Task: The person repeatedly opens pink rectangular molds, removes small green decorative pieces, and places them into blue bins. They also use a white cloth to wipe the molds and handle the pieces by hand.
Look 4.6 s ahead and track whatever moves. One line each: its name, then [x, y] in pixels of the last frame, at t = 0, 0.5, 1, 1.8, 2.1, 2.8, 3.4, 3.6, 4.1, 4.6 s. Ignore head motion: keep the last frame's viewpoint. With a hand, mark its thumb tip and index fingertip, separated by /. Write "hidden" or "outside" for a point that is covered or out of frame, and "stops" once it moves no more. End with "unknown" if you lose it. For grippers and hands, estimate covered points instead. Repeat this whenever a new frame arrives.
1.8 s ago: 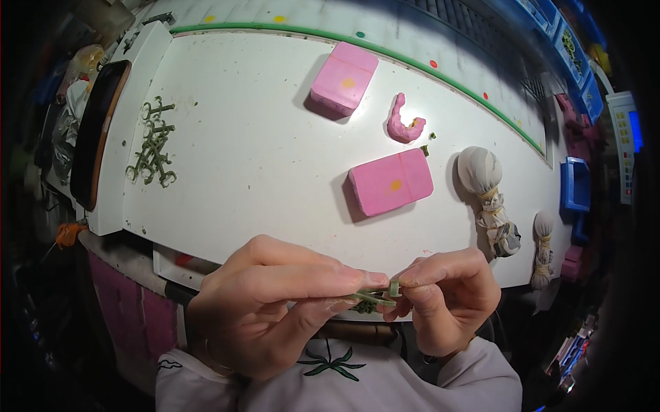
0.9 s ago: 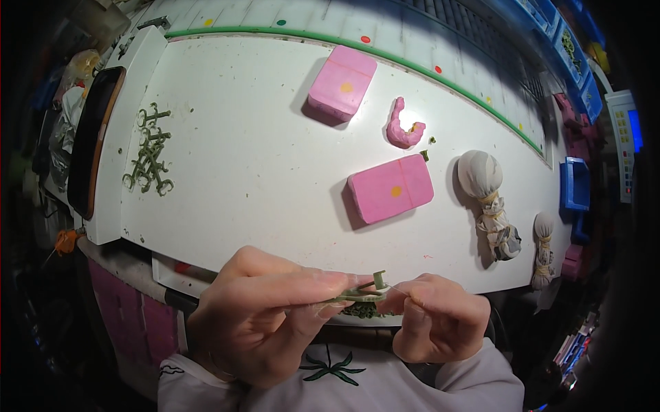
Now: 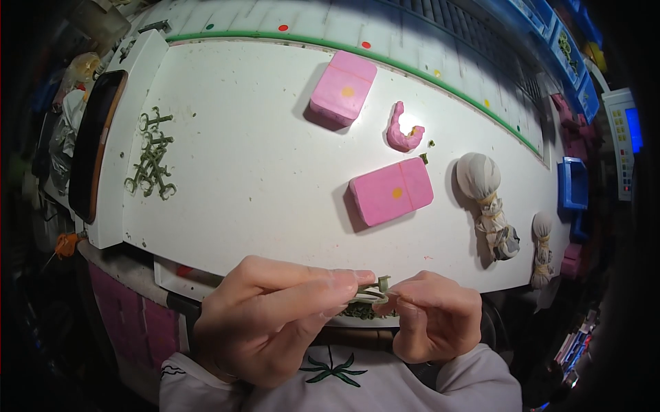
pink rectangular rubber mold: [391, 192] [391, 192] [391, 192] [365, 184] [337, 203] [367, 246] [382, 241] [384, 249] [363, 178] [268, 153]
pink U-shaped mold insert: [401, 134] [401, 134] [401, 134] [401, 134] [401, 134] [401, 134] [401, 134] [401, 134] [401, 134] [387, 125]
large white cloth powder pouch: [487, 204] [487, 204] [487, 204] [487, 204] [487, 204] [487, 204] [466, 200] [455, 215] [433, 231] [488, 210]
small green wax ring piece: [371, 291] [265, 245] [306, 242] hidden hidden hidden hidden hidden hidden hidden
left hand: [331, 302]/[338, 290] [242, 255]/[242, 230] [276, 245]/[276, 234] [378, 217]/[354, 158] [283, 146]/[350, 152] [357, 167]/[384, 157] [380, 153]/[406, 167] [396, 174]/[405, 160] [365, 172]/[348, 132] [368, 166]/[371, 128]
right hand: [384, 300]/[390, 290] [278, 316]/[272, 306] [333, 316]/[355, 292] [455, 198]/[451, 153] [363, 315]/[356, 295] [478, 196]/[498, 146] [458, 231]/[459, 176] [459, 242]/[459, 174] [432, 268]/[436, 207] [387, 139]/[399, 122]

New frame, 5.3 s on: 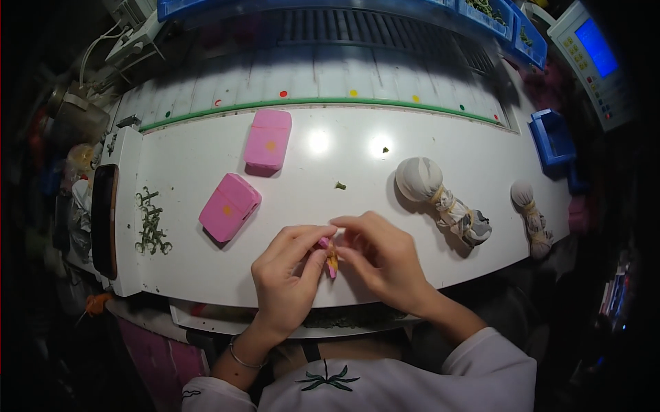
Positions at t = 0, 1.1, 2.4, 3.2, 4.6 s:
pink rectangular rubber mold: [229, 207] [229, 207] [229, 207] [229, 207] [263, 237]
pink U-shaped mold insert: [330, 257] [337, 245] [325, 246] [329, 238] [287, 323]
large white cloth powder pouch: [441, 199] [441, 199] [376, 250] [370, 267] [443, 171]
left hand: [320, 247]/[326, 232] [342, 289]/[343, 234] [345, 285]/[310, 205] [339, 286]/[332, 218] [231, 232]/[265, 211]
right hand: [343, 247]/[341, 227] [340, 241]/[345, 238] [370, 270]/[345, 237] [376, 290]/[335, 265] [314, 310]/[308, 296]

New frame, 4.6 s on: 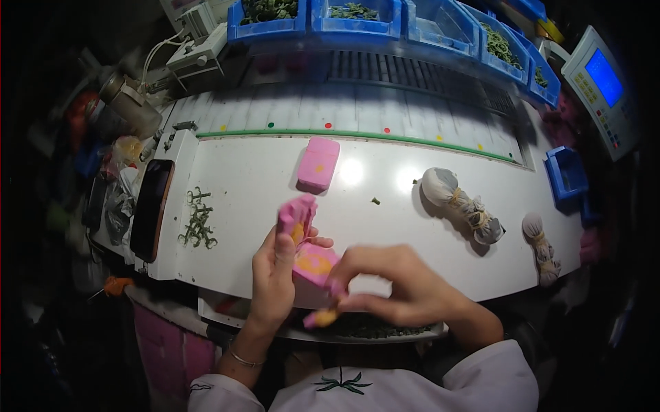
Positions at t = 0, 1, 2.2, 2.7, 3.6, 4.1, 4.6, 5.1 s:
pink rectangular rubber mold: [306, 243] [344, 278] [351, 281] [358, 282] [365, 273] [368, 262] [212, 94] [206, 96]
pink U-shaped mold insert: [325, 309] [349, 259] [353, 267] [360, 266] hidden hidden hidden hidden
left hand: [284, 233]/[309, 222] [342, 268]/[344, 235] [333, 261]/[367, 260] [368, 276]/[374, 255] [323, 268]/[363, 234] [366, 272]/[376, 233] [212, 95]/[206, 96] [306, 131]/[275, 113]
right hand: [345, 306]/[342, 293] [355, 262]/[359, 224] [360, 269]/[361, 257] [371, 249]/[364, 244] [361, 299]/[373, 238] [369, 277]/[373, 250] [358, 235]/[355, 218] [359, 238]/[357, 226]

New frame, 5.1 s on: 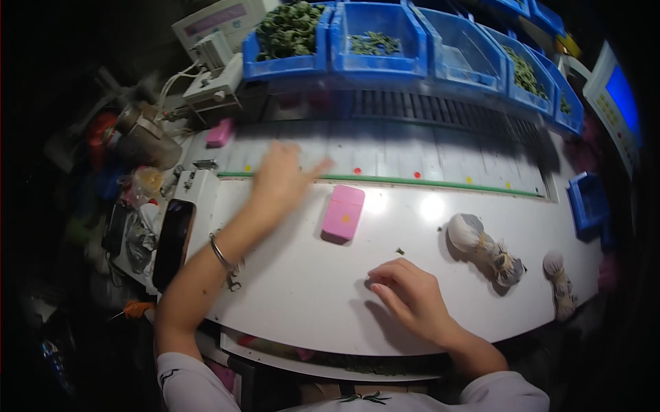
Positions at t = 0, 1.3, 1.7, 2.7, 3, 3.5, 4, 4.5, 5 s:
pink rectangular rubber mold: [342, 213] [365, 308] [344, 325] [382, 339] [376, 333] [377, 335] [379, 333] [385, 328] [371, 341]
small green wax ring piece: hidden [349, 300] [343, 302] [385, 320] [376, 318] [386, 320] [384, 324] [387, 322] [428, 300]
left hand: [325, 172]/[293, 152] [349, 302]/[340, 278] [300, 291]/[361, 280] [367, 337]/[383, 281] [401, 351]/[377, 279] [398, 344]/[390, 278] [397, 337]/[391, 279] [400, 328]/[387, 276] [387, 348]/[372, 287]
right hand: [379, 288]/[377, 277] [401, 320]/[391, 343] [384, 364]/[387, 374] [397, 339]/[380, 337] [424, 319]/[419, 304] [394, 305]/[392, 287] [390, 311]/[395, 296] [392, 309]/[395, 296] [452, 299]/[451, 289]

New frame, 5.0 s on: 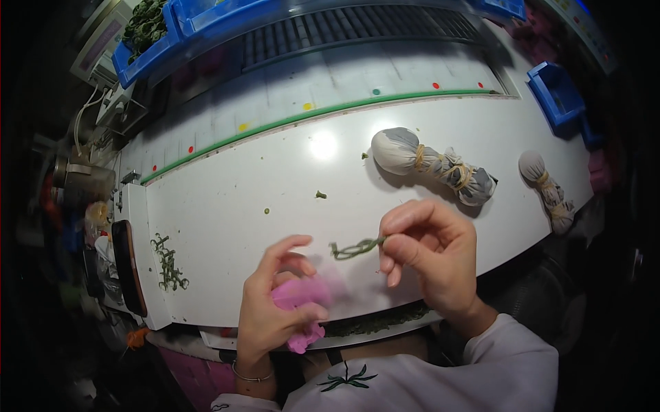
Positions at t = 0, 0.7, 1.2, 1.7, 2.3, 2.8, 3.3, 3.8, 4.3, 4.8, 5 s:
pink rectangular rubber mold: [301, 309] [327, 330] [324, 337] [319, 343] [318, 349] [311, 311] [319, 302] [320, 333] [333, 314] [316, 301] [313, 291]
large white cloth powder pouch: [431, 165] [431, 165] [431, 165] [431, 165] [431, 165] [431, 165] [431, 165] [431, 165] [431, 165] [431, 165] [392, 197]
small green wax ring piece: [356, 248] [319, 298] [328, 315] [331, 323] [326, 337] [349, 208] hidden hidden hidden hidden hidden
left hand: [338, 310]/[305, 243] [337, 302]/[326, 292] [330, 316]/[328, 302] [332, 314]/[331, 306] [336, 320]/[329, 316] [269, 300]/[289, 243] [246, 234]/[315, 221] [267, 301]/[357, 276] [366, 336]/[309, 232] [347, 313]/[276, 233] [339, 302]/[273, 220]
right hand: [389, 242]/[385, 228] [347, 294]/[351, 289] [372, 301]/[377, 299] [350, 324]/[342, 305] [345, 332]/[335, 313] [375, 217]/[373, 200] [312, 295]/[299, 278] [315, 263]/[322, 270] [312, 233]/[318, 247] [429, 177]/[410, 119] [431, 214]/[386, 159]

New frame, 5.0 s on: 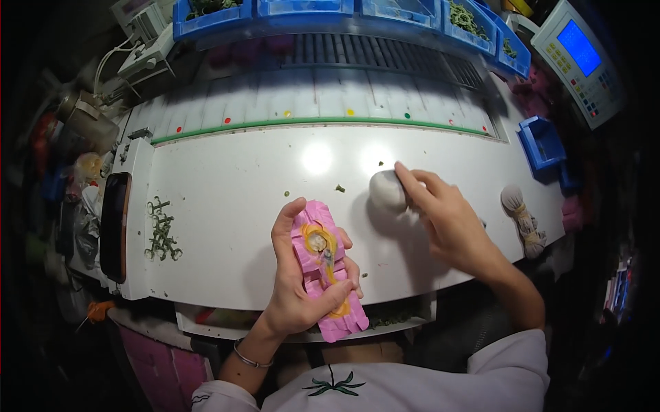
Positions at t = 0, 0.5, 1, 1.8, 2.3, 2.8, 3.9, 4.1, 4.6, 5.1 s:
pink rectangular rubber mold: [327, 270] [319, 262] [319, 270] [326, 268] [323, 259] [310, 266] [322, 279] [333, 275] [326, 264] [314, 261]
large white cloth powder pouch: [402, 198] [364, 228] [365, 245] [439, 219] stops
small gray cloth powder pouch: [523, 220] [523, 220] [523, 220] [523, 220] [523, 220] [523, 220] [523, 220] [514, 212] [423, 244] [369, 248]
left hand: [349, 284]/[300, 198] [341, 276]/[292, 189] [350, 290]/[291, 189] [339, 295]/[300, 203] [294, 270]/[300, 188] [272, 236]/[287, 195] [353, 301]/[288, 196] [362, 296]/[296, 191] [354, 283]/[285, 183] [348, 286]/[280, 185]
right hand: [429, 219]/[402, 166] [398, 257]/[356, 213] [385, 264]/[351, 224] [509, 208]/[519, 180] [328, 317]/[323, 292] [334, 315]/[327, 300] [502, 208]/[512, 171] [516, 224]/[513, 189] [439, 265]/[418, 231] [387, 279]/[366, 239]

